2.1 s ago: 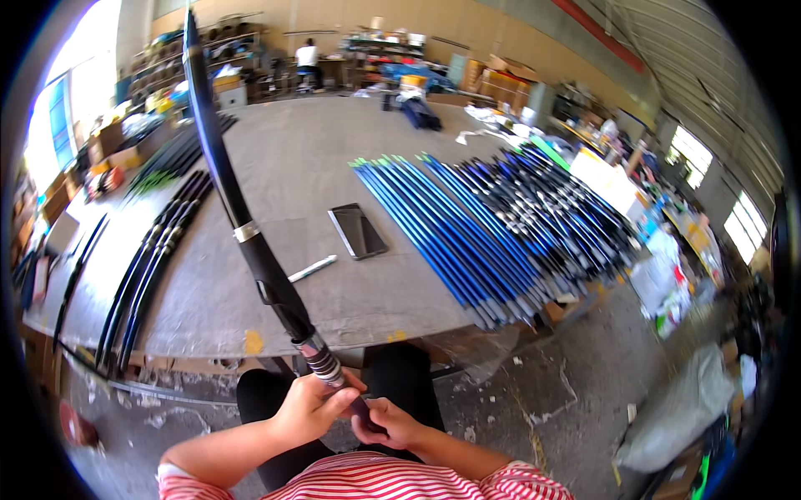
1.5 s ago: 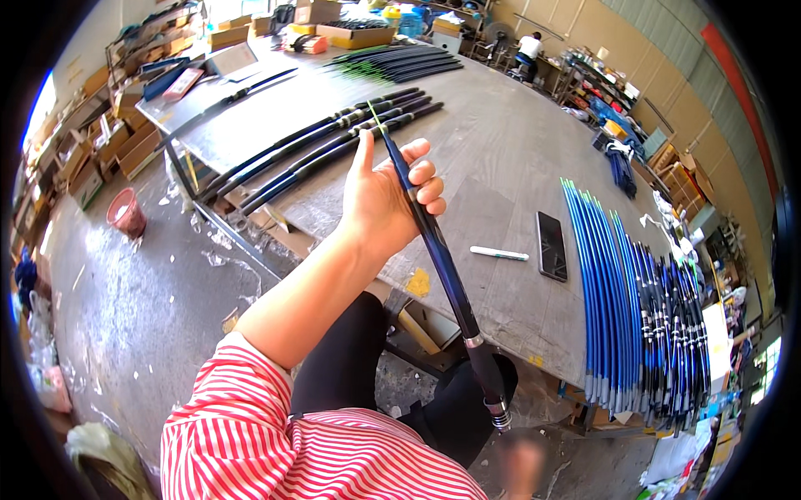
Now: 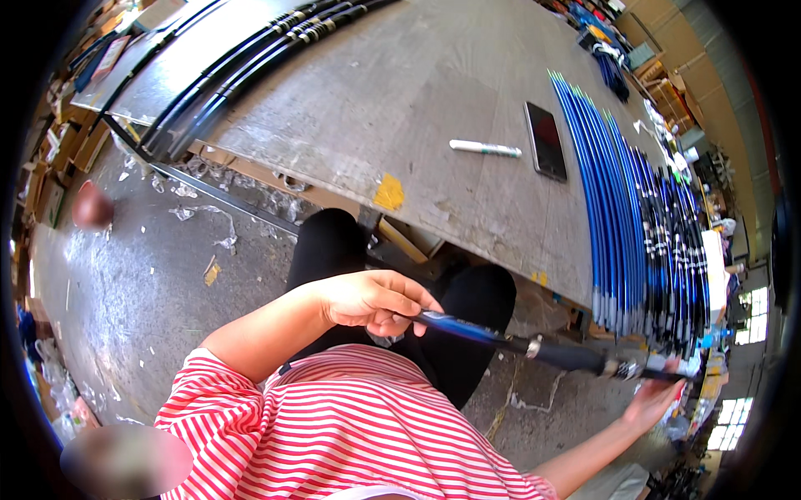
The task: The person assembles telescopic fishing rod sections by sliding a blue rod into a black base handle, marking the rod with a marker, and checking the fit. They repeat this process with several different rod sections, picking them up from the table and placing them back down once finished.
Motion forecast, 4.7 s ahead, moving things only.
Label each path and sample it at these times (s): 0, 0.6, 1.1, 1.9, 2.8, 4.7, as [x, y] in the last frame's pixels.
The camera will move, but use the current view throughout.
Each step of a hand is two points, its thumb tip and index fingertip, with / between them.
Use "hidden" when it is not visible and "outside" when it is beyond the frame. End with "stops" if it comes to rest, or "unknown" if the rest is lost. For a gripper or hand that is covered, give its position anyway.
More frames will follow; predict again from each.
black rod handle with silver rings: [566, 356] [686, 214] [725, 164] [669, 151] [498, 56] [468, 47]
blue telescopic rod section: [438, 322] [449, 312] [487, 262] [458, 224] [299, 160] [286, 172]
white marker pen: [486, 149] [486, 149] [486, 149] [486, 149] [479, 151] [443, 98]
small white marker cap: [461, 145] [461, 145] [461, 145] [461, 145] [457, 147] [420, 149]
left hand: [419, 307]/[439, 313] [437, 312]/[472, 319] [392, 301]/[375, 316] [286, 320]/[267, 322] [170, 292]/[164, 304] [416, 160]/[400, 159]
right hand: [683, 382]/[679, 361] [515, 286]/[519, 279] [592, 227]/[598, 199] [639, 143]/[633, 160] [480, 156]/[482, 134] [436, 97]/[433, 89]

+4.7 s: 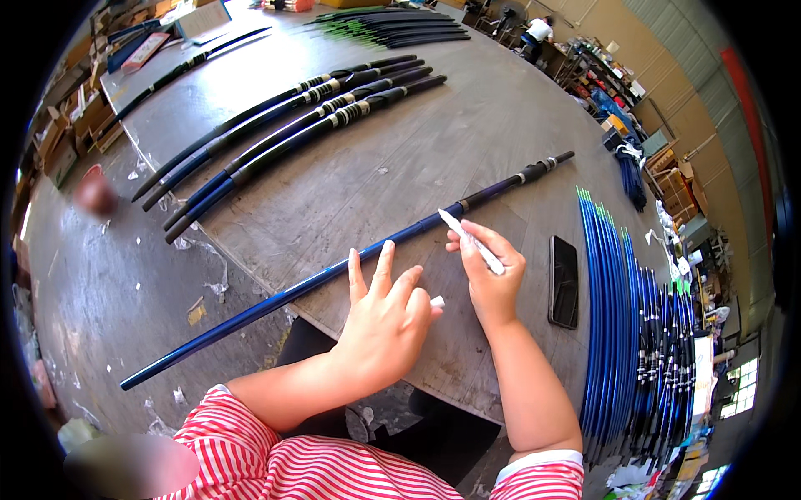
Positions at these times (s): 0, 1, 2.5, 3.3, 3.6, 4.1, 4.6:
black rod handle with silver rings: [513, 181] [506, 176] [532, 188] [532, 188] [540, 197] [581, 228] [646, 181]
blue telescopic rod section: [288, 295] [312, 288] [284, 276] [284, 276] [278, 260] [298, 308] [388, 355]
white marker pen: [473, 242] [464, 255] [471, 316] [504, 281] stops
small white marker cap: [437, 302] [438, 313] [445, 315] [488, 279] [482, 277] stops
left hand: [430, 310]/[414, 308] [436, 328]/[413, 320] [432, 321]/[438, 309] [273, 337]/[267, 313] [132, 344]/[145, 354] [155, 450]/[160, 443] [235, 447]/[227, 439]
right hand: [465, 237]/[463, 224] [459, 251]/[454, 241] [478, 326]/[480, 315] [512, 292]/[519, 279] [525, 279]/[534, 271] [505, 221]/[502, 218] [631, 237]/[617, 249]

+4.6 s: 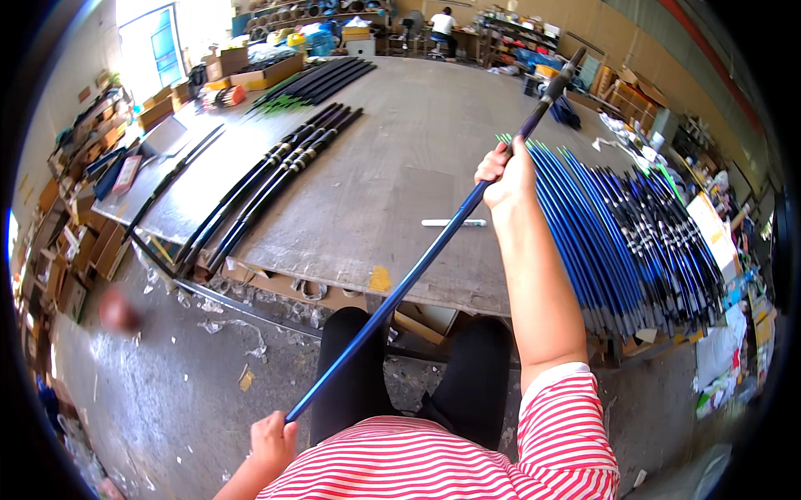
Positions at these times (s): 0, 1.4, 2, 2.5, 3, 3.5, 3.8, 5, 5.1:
black rod handle with silver rings: [548, 97] [468, 357] [349, 325] [340, 335] [287, 295] [248, 277] [243, 268] [335, 157] [330, 160]
blue telescopic rod section: [390, 304] [634, 286] [504, 340] [488, 362] [449, 364] [412, 349] [411, 349] [241, 239] [238, 245]
left hand: [296, 424]/[289, 422] [298, 387]/[295, 397] [249, 304]/[268, 287] [223, 302]/[244, 290] [442, 368]/[437, 332] [317, 301]/[325, 299] [319, 303]/[323, 291] [293, 219]/[288, 209] [290, 223]/[281, 212]
right hand: [516, 136]/[503, 148] [614, 301]/[580, 269] [484, 338]/[453, 319] [477, 374]/[478, 345] [454, 359]/[438, 358] [467, 364]/[468, 350] [477, 354]/[464, 357] [488, 265]/[492, 258] [484, 269]/[488, 263]

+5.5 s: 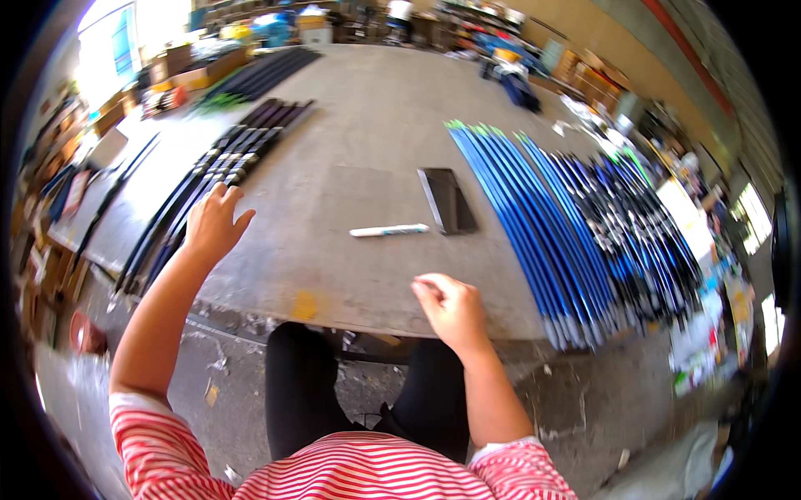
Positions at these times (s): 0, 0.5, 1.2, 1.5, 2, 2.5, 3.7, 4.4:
black rod handle with silver rings: hidden hidden [603, 243] [612, 237] [498, 114] [278, 134] [169, 117] [118, 101]
blue telescopic rod section: hidden hidden hidden hidden hidden [518, 258] [504, 233] [452, 193]
left hand: [250, 213]/[239, 197] [324, 196]/[315, 197] [320, 192]/[310, 197] [320, 192]/[311, 195] [430, 279]/[436, 238] [394, 284]/[376, 254] [258, 250]/[243, 230] [169, 145]/[167, 144]
right hand: [420, 286]/[424, 281] [436, 288]/[440, 281] [623, 310]/[630, 306] [637, 289]/[630, 295] [522, 291]/[483, 284] [469, 295]/[395, 303] [534, 325]/[547, 322] [499, 387]/[476, 388]

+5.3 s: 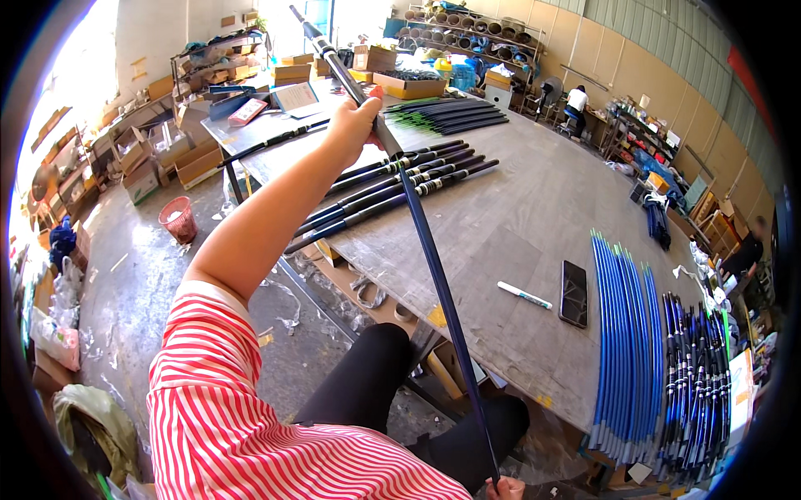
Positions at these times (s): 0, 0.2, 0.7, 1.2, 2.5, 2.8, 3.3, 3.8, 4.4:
black rod handle with silver rings: [338, 69] [349, 64] [373, 92] [400, 125] [512, 326] [493, 370] [512, 399] [525, 421] [558, 460]
blue telescopic rod section: [448, 306] [452, 309] [458, 337] [463, 352] [458, 59] [424, 175] [428, 229] [430, 260] [440, 385]
left hand: [380, 99]/[377, 104] [388, 108]/[381, 102] [407, 127]/[401, 130] [421, 153]/[412, 145] [481, 419]/[494, 402] [398, 211]/[457, 216] [391, 194]/[418, 213] [395, 196]/[416, 222] [427, 350]/[444, 355]
right hand: [495, 479]/[488, 487] [496, 479]/[490, 489] [504, 491]/[488, 491] outside [509, 431]/[485, 420] [497, 473]/[502, 468] [549, 487]/[542, 489] [570, 494]/[561, 495] [656, 495]/[652, 482]

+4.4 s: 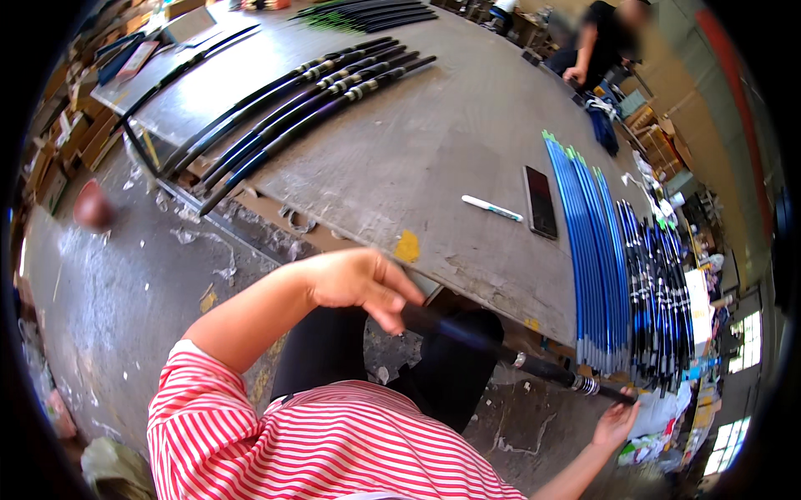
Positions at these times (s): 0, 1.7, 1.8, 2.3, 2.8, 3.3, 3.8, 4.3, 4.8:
white marker pen: [492, 207] [492, 207] [492, 207] [492, 207] [492, 207] [478, 197] [472, 228] [525, 161] [472, 165]
small white marker cap: [471, 200] [471, 200] [471, 200] [471, 200] [471, 200] [462, 184] [463, 228] [447, 203] [440, 202]
black rod handle with silver rings: [538, 367] [636, 182] [628, 175] [574, 126] [507, 131] [500, 132] stops
blue telescopic rod section: [411, 315] [458, 269] [440, 255] [399, 262] [337, 230] [324, 226] stops
left hand: [405, 299]/[422, 297] [305, 332]/[304, 333] [294, 326]/[293, 310] [262, 379]/[249, 393] [208, 332]/[194, 360] [276, 291]/[263, 251] [455, 239]/[439, 234] [444, 216]/[428, 214] [436, 218]/[417, 214]
right hand: [640, 403]/[633, 390] [611, 213]/[608, 211] [592, 192]/[588, 194] [546, 133]/[541, 155] [486, 173]/[487, 179] [484, 205]/[484, 201] [477, 216]/[489, 229] [523, 172]/[525, 157] [461, 164]/[464, 151]

